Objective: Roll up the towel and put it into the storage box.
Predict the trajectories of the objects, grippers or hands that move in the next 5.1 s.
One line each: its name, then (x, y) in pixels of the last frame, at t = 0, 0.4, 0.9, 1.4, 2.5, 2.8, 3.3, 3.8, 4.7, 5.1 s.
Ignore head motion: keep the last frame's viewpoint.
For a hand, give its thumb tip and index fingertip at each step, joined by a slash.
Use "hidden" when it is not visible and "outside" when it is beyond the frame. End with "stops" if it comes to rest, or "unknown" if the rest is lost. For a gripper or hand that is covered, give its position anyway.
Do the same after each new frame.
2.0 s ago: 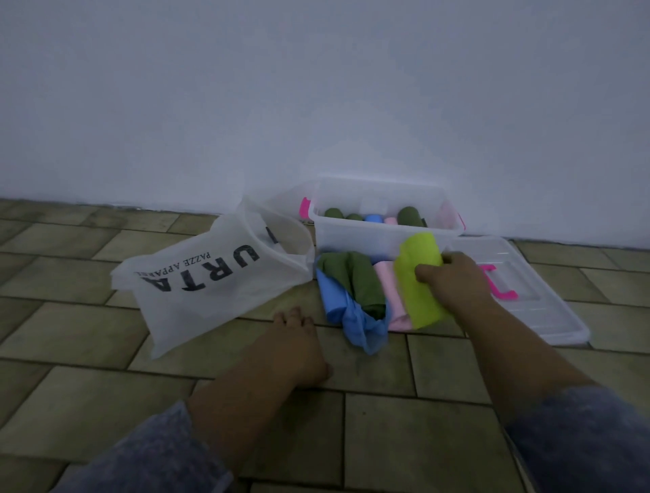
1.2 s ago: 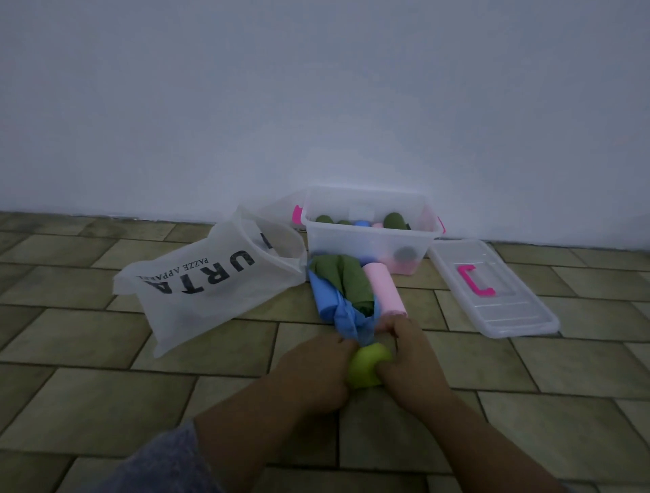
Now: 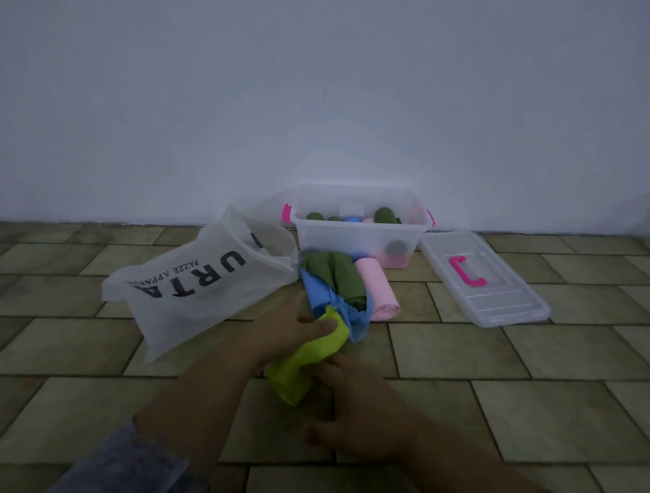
lime green towel: (308, 356) (294, 350) (291, 346) (312, 365) (314, 373) (324, 364) (328, 366) (326, 353) (339, 308) (353, 189)
left hand: (336, 319)/(315, 299) (271, 266)/(269, 257) (298, 283)/(298, 296) (314, 309)/(300, 301) (326, 381)/(325, 359) (331, 376)/(329, 348) (330, 380)/(326, 346) (327, 351)/(315, 325) (333, 269)/(326, 246) (320, 211)/(286, 199)
right hand: (302, 431)/(299, 364) (323, 373)/(307, 335) (267, 373)/(290, 315) (295, 426)/(314, 380) (349, 369)/(330, 362) (339, 357)/(334, 346) (338, 347)/(341, 348) (332, 353)/(330, 334) (339, 313)/(342, 304) (351, 184)/(354, 191)

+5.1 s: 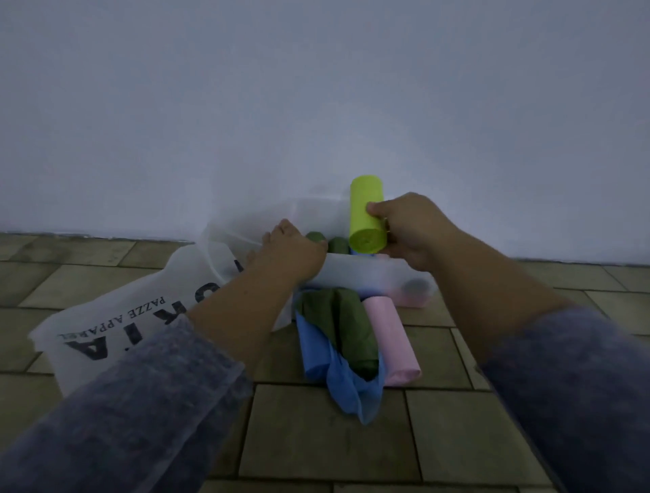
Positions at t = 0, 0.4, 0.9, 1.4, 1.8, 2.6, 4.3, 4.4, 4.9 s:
lime green towel: (367, 213) (307, 225) (321, 240) stops
pink towel: (392, 341) (392, 341) (392, 341) (402, 351) (416, 373) (389, 223) (348, 242) stops
blue towel: (335, 373) (335, 373) (335, 373) (335, 373) (335, 373) (335, 373) (335, 373) (335, 373) (311, 347)
dark green towel: (345, 326) (345, 326) (345, 326) (345, 326) (345, 326) (345, 326) (346, 359) (357, 363) (345, 434)
left hand: (323, 237)/(280, 218) (317, 237)/(279, 216) (321, 238)/(280, 215) (328, 431)/(294, 385) (356, 392)/(336, 362) (334, 223)/(288, 196) (315, 430)/(289, 357) stops
right hand: (364, 207)/(367, 214) (320, 235)/(314, 232) (354, 222)/(342, 218) (393, 334)/(407, 321) (408, 366)/(420, 358) (392, 229)/(396, 224) (350, 354)/(361, 343) (362, 348)/(373, 346) (366, 381)/(375, 346)

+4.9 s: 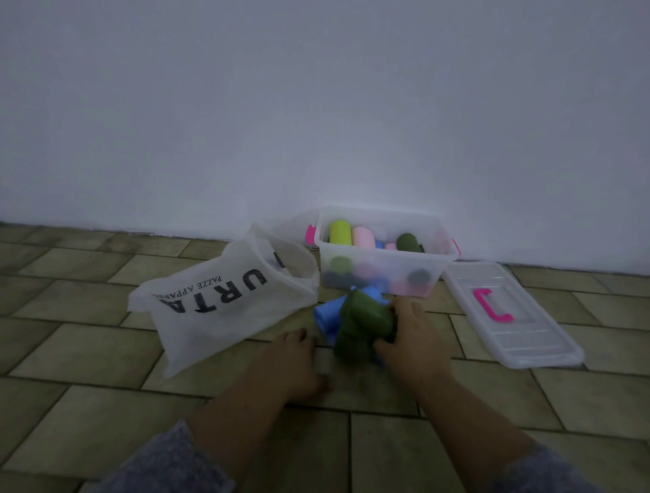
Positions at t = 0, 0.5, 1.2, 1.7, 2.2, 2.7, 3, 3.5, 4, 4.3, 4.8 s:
blue towel: (335, 313) (365, 314) (361, 332) (356, 345) (356, 351) (331, 305) (331, 307) (333, 302) (338, 294) (341, 288) (343, 297)
dark green towel: (364, 323) (399, 328) (421, 314) stops
left hand: (333, 379)/(315, 329) (347, 315)/(352, 295) (343, 311)/(335, 306) (346, 330)/(335, 310) (399, 306)/(395, 304) (307, 149)/(299, 141) (315, 324)/(295, 332) (343, 388)/(352, 357) (352, 381)/(358, 347) (353, 387)/(362, 351) (343, 279)/(342, 272)
right hand: (377, 341)/(384, 314) (408, 340)/(429, 325) (381, 305)/(393, 292) (321, 393)/(316, 359) (330, 410)/(315, 368) (344, 390)/(315, 358) (345, 392)/(316, 361) (347, 326)/(349, 316) (328, 257)/(329, 255) (350, 197)/(334, 175) (371, 199)/(368, 156)

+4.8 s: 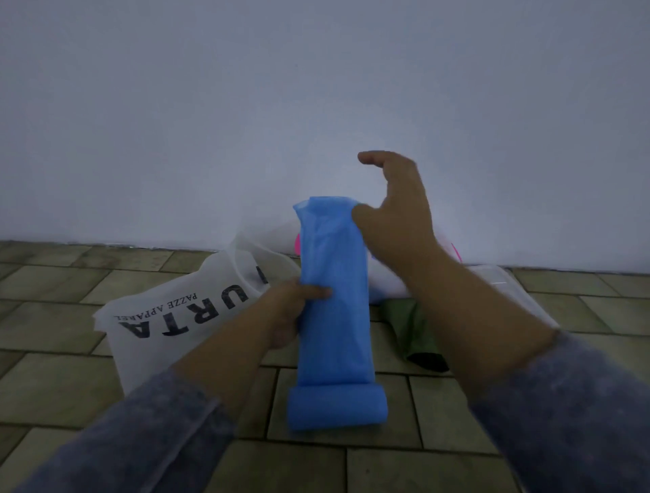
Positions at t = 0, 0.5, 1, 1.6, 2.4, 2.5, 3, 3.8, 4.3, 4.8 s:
blue towel: (336, 315) (321, 310) (324, 308) (324, 310) (327, 318) (326, 320) (319, 342) (321, 351) (326, 359) (323, 367)
left hand: (335, 296)/(335, 286) (310, 211)/(301, 201) (350, 321)/(354, 332) (361, 325)/(350, 345) (332, 400)/(337, 367) (330, 395)/(331, 369) (356, 429)/(351, 391) (345, 406)/(337, 380) (342, 402)/(331, 389) (339, 390)/(333, 378)
right hand: (363, 210)/(358, 162) (330, 417)/(313, 378) (324, 414)/(314, 363) (296, 412)/(316, 361) (350, 391)/(340, 373) (346, 389)/(346, 368) (356, 393)/(358, 389) (362, 384)/(361, 366) (361, 375)/(354, 372) (363, 380)/(361, 365)

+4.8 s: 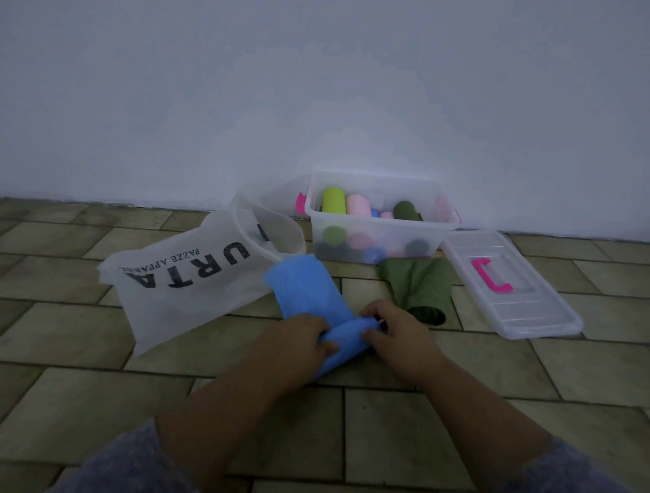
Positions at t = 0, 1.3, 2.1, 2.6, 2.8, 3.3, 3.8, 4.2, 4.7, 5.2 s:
blue towel: (323, 318) (326, 317) (339, 341) (401, 183) (380, 206) stops
dark green towel: (419, 287) (419, 287) (419, 287) (419, 287) (419, 287) (419, 287) (384, 279) (350, 273) (351, 327) (359, 308)
left hand: (338, 338)/(332, 328) (322, 313)/(316, 303) (336, 304)/(325, 295) (352, 199)/(333, 179) (353, 210)/(334, 188) (352, 216)/(344, 191) (337, 341)/(337, 311) (311, 228)/(336, 234) (361, 284)/(363, 301) (346, 275)/(336, 284)
right hand: (360, 330)/(359, 317) (340, 339)/(333, 305) (339, 338)/(348, 324) (410, 180)/(407, 184) (388, 200)/(396, 199) (421, 198)/(415, 187) unknown

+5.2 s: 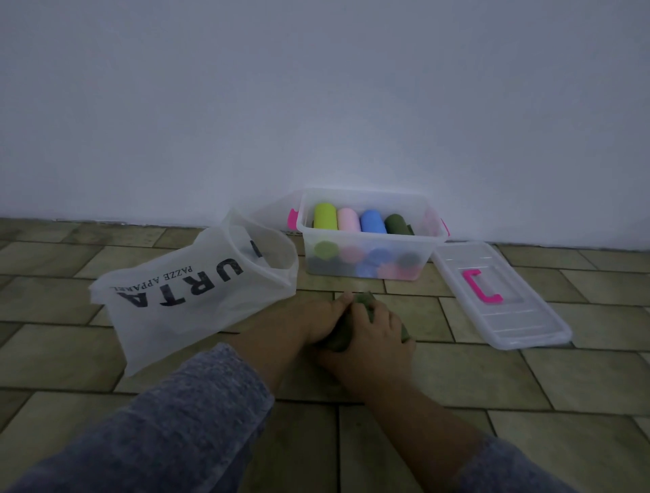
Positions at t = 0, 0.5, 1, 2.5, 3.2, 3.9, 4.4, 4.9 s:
dark green towel: (351, 323) (362, 337) (358, 328) (363, 350) (378, 330) (389, 218) stops
left hand: (338, 290)/(329, 299) (357, 304)/(344, 307) (357, 349)/(358, 324) (349, 319)/(323, 298) (369, 283)/(359, 259) (352, 224)/(332, 201) (396, 225)/(395, 224) (394, 227)/(393, 227)
right hand: (316, 345)/(348, 303) (329, 380)/(352, 355) (365, 357)/(364, 339) (362, 339)/(367, 345) (380, 326)/(375, 321) (394, 214)/(399, 214) (392, 216)/(401, 221) (404, 225)/(406, 225)

